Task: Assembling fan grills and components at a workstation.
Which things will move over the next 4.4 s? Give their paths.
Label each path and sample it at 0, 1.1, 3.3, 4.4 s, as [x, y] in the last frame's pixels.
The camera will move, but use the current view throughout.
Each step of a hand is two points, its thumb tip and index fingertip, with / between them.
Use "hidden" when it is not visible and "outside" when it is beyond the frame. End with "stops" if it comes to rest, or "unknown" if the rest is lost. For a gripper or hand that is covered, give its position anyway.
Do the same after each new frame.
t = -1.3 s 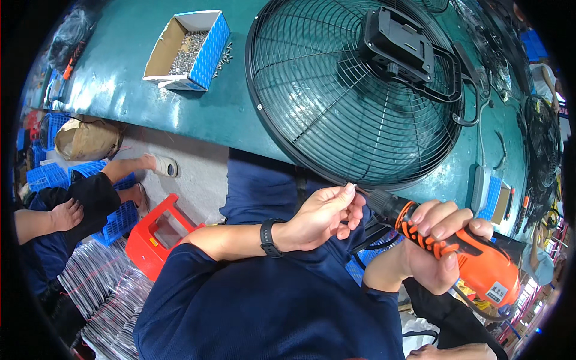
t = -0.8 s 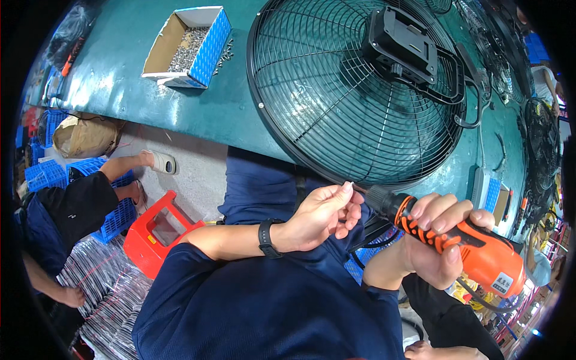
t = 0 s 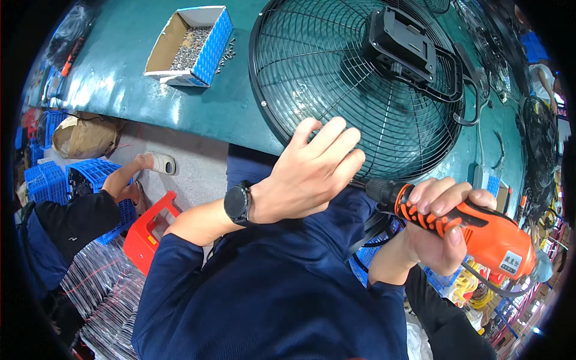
orange electric screwdriver: [464, 227] [475, 245] [473, 161] [473, 161]
left hand: [337, 186]/[354, 160] [346, 198]/[348, 184] [303, 186]/[301, 164] [326, 182]/[327, 179]
right hand: [458, 237]/[485, 191] [474, 251]/[495, 214] [474, 163]/[468, 137] [473, 166]/[467, 141]

